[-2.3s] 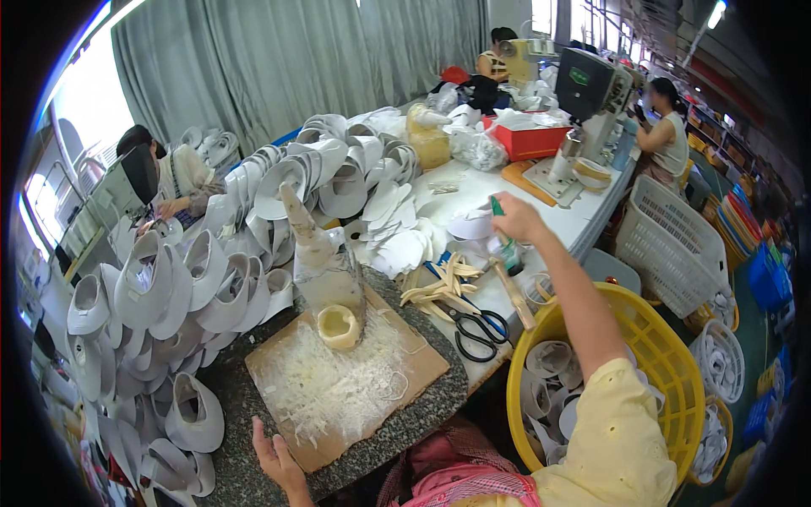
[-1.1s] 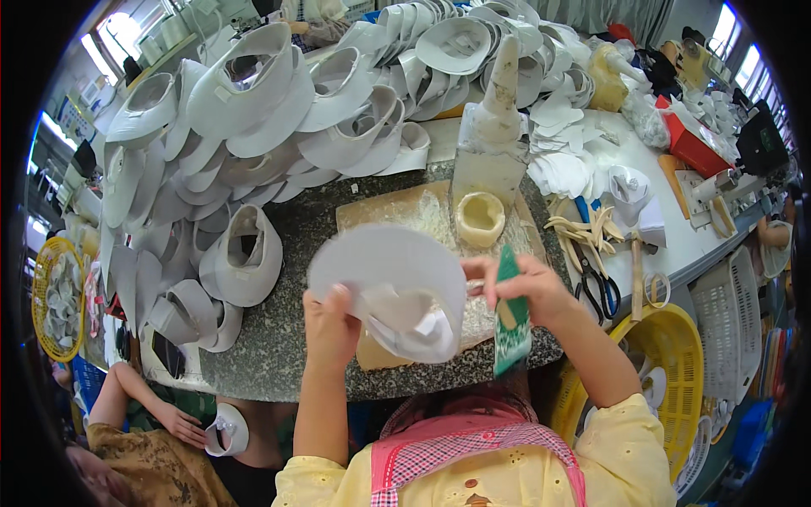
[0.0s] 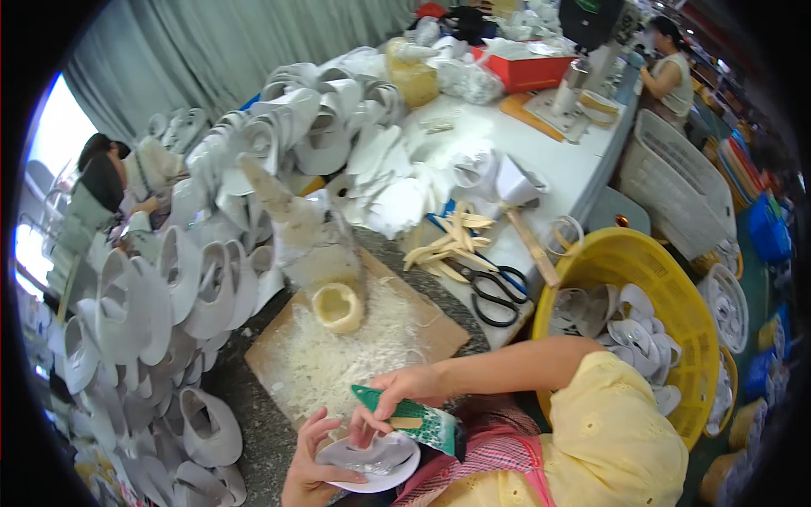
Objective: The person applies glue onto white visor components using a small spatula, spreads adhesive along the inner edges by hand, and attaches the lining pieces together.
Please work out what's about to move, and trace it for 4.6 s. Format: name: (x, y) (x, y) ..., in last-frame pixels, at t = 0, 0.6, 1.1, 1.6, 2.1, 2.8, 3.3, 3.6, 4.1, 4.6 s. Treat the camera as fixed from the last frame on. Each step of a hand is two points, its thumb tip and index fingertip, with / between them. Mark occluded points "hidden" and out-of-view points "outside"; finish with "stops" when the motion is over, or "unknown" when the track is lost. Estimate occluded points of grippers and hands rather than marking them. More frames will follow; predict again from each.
green glue brush: (412, 421) (420, 413) (441, 398) (438, 422) (388, 392) (374, 299) (359, 296) (388, 326) (324, 389) (340, 340)
white visor piece with silver ornament: (370, 461) (411, 434) (402, 408) (381, 415) (341, 376) (243, 418) (265, 415) (340, 399) (357, 402) (356, 408)
left hand: (359, 482)/(360, 477) (390, 477)/(399, 472) (378, 451)/(352, 409) (355, 422)/(335, 412) (338, 449)/(310, 434) (267, 444)/(247, 443) (281, 442)/(259, 442) (348, 441)/(326, 426) (343, 447)/(331, 436) (344, 454)/(332, 447)
right hand: (391, 423)/(396, 434) (394, 414)/(397, 424) (424, 401)/(430, 409) (428, 430)/(435, 432) (366, 377)/(369, 388) (373, 294)/(367, 294) (366, 293)/(358, 289) (393, 317)/(385, 312) (326, 387)/(316, 388) (343, 332)/(333, 328)

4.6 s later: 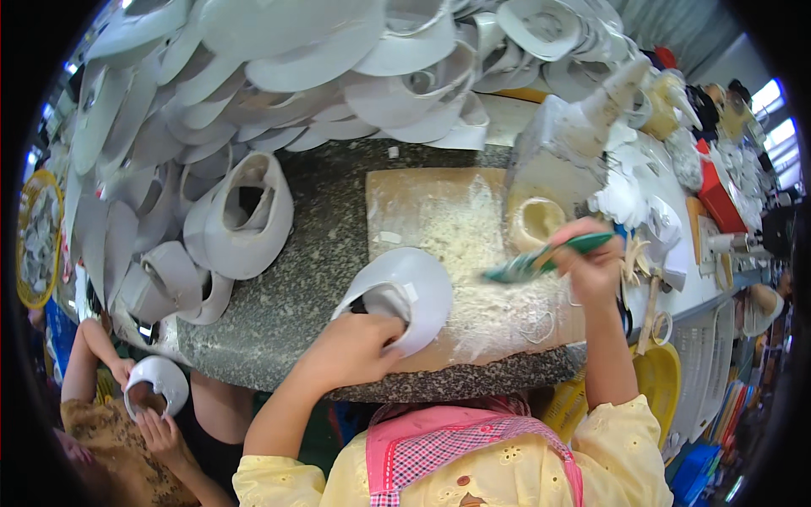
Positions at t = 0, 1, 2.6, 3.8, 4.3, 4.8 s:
green glue brush: (545, 259) (484, 302) (575, 237) (597, 253) (566, 288) (601, 261)
white visor piece with silver ornament: (397, 299) (380, 268) (402, 232) (397, 281) stops
left hand: (400, 357)/(389, 340) (315, 281)/(401, 260) (407, 298)/(416, 267) (427, 296)/(407, 259) (433, 303)/(417, 265) (431, 307)/(417, 268)
right hand: (552, 254)/(553, 244) (482, 307)/(482, 295) (577, 243)/(583, 232) (604, 254)/(609, 243) (565, 297)/(566, 292) (608, 256)/(610, 247)

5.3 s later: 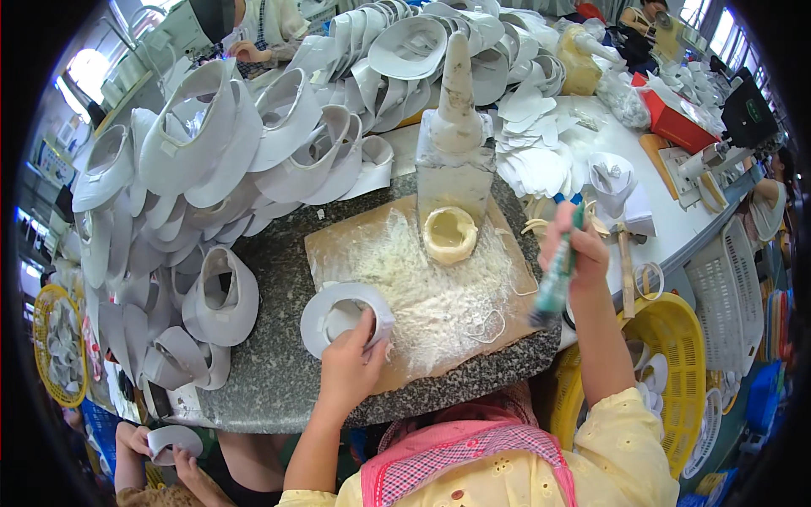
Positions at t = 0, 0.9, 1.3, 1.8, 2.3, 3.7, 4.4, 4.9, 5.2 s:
green glue brush: (558, 269) (408, 281) (408, 314) (395, 315) (399, 303) (420, 327) (499, 266) (523, 221) (427, 310)
white visor piece with silver ornament: (346, 321) (374, 328) (345, 320) (314, 320) (288, 319) (367, 306) (302, 315) (329, 315) (346, 326)
left hand: (380, 345)/(366, 307) (275, 367)/(370, 305) (245, 391)/(343, 305) unknown
right hand: (577, 233)/(564, 226) (422, 292)/(418, 282) (425, 327)/(418, 324) (406, 324)/(399, 326) (417, 319)/(407, 308) (422, 331)/(416, 325) (505, 264)/(505, 260) (529, 213)/(530, 205) (437, 317)/(432, 309)

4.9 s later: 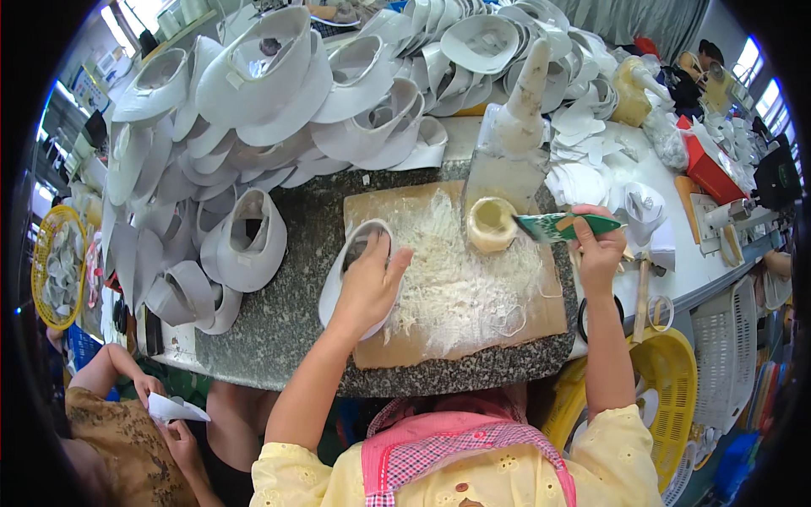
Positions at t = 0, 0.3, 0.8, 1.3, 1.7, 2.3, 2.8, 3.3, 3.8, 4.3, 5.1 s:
green glue brush: (565, 227) (462, 290) (420, 291) (393, 328) (371, 328) (423, 311) (536, 243) (573, 234) (444, 261) (428, 272) (445, 249)
white visor piece with silver ornament: (359, 279) (375, 293) (358, 290) (358, 290) (359, 289) (377, 274) (388, 261) (364, 251) (384, 234) (388, 234) (426, 233)
left hand: (402, 248)/(388, 236) (364, 264)/(354, 260) (338, 336)/(319, 312) (324, 333)/(315, 312) (342, 333)/(335, 311) (360, 309)/(364, 286) (349, 275)/(355, 257) (324, 265)/(334, 252) (367, 206)/(377, 205) (365, 220)/(371, 210) (435, 197)/(438, 193)
right hand: (572, 220)/(574, 213) (470, 300)/(468, 291) (429, 303)/(421, 297) (407, 317)/(392, 326) (391, 326)/(374, 331) (424, 313)/(418, 306) (532, 245)/(531, 234) (578, 232)/(577, 225) (453, 270)/(441, 263) (439, 282)/(426, 276) (448, 259)/(438, 251)

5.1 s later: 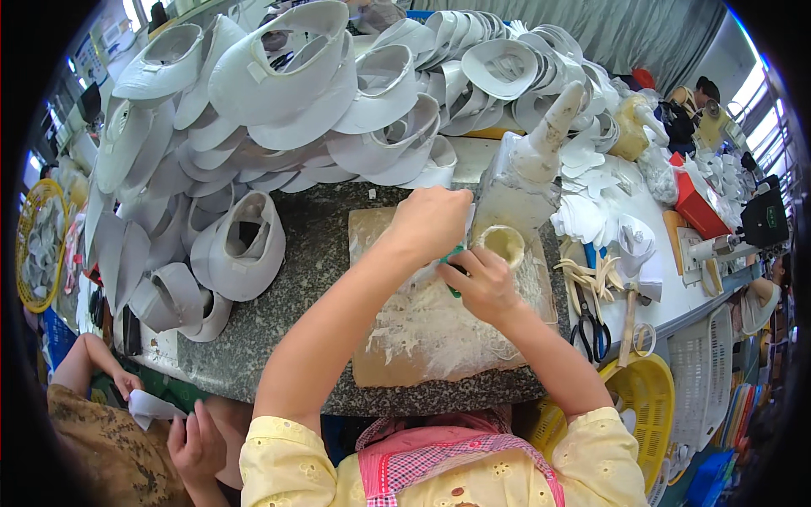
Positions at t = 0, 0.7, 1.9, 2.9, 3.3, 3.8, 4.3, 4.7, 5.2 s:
green glue brush: (454, 270) (550, 250) (521, 261) (511, 278) stops
white visor piece with silver ornament: (437, 253) (351, 199) (390, 290) (392, 292) (396, 296) (388, 300) stops
stack of long white lining pieces: (582, 161) (582, 161) (582, 161) (568, 166) (640, 145) (432, 103) (185, 358) hidden hidden
stack of rounded white lining pieces: (579, 214) (579, 214) (579, 214) (579, 214) (579, 214) (579, 214) (579, 214) (579, 214) (559, 214)
left hand: (450, 218)/(452, 215) (294, 273)/(306, 245) (380, 352)/(389, 334) (353, 315)/(356, 307) (369, 336)/(370, 327) (385, 420)/(362, 385) (374, 423)/(371, 410) (389, 408)/(388, 394) (400, 384)/(402, 374)
right hand: (454, 280)/(446, 271) (551, 255)/(553, 244) (513, 264)/(514, 256) (592, 151)/(593, 154) (674, 164)/(675, 163) (546, 112)/(520, 96) (200, 350)/(216, 329) (604, 174)/(612, 163) (580, 201)/(595, 206)

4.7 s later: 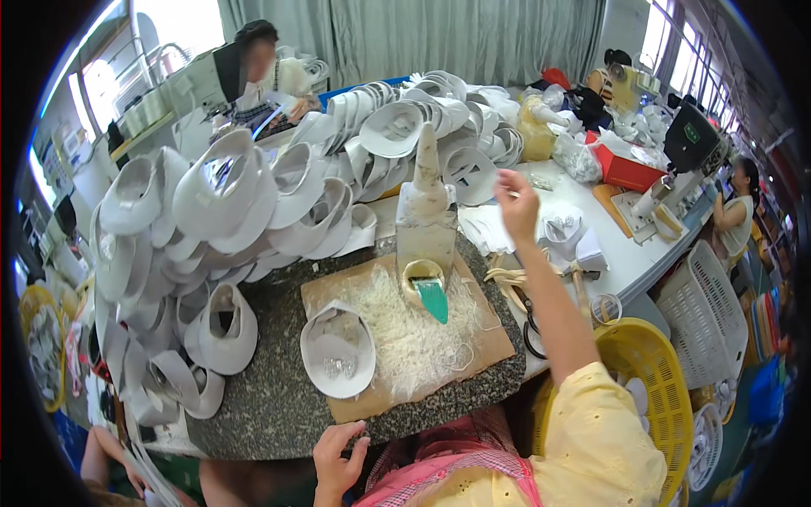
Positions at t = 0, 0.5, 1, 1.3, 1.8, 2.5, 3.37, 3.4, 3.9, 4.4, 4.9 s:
stack of rounded white lining pieces: (485, 228) (487, 237) (516, 217) (538, 170) (538, 203) (476, 185) (310, 238) (322, 235) (515, 207) (493, 229) (493, 229)
white visor piece: (561, 232) (561, 232) (561, 232) (561, 232) (568, 221) (581, 202) (566, 224) (566, 224) (552, 222) (542, 220) (523, 228)
left hand: (365, 440)/(360, 427) (370, 418)/(369, 409) (373, 418)/(373, 409) (407, 412)/(403, 389) (537, 222)/(498, 183) (486, 197)/(478, 186) (251, 275)/(280, 244) (253, 276)/(283, 245) (436, 247)/(426, 220) (298, 376)/(296, 357) (340, 409)/(321, 384)
right hand: (493, 186)/(498, 173) (502, 218)/(522, 215) (538, 199)/(538, 191) (576, 173)/(575, 161) (590, 195)/(596, 164) (556, 245)/(572, 229) (532, 233)/(534, 213) (509, 233)/(515, 208) (563, 216)/(559, 205) (542, 227)/(546, 220) (452, 297)/(441, 289)

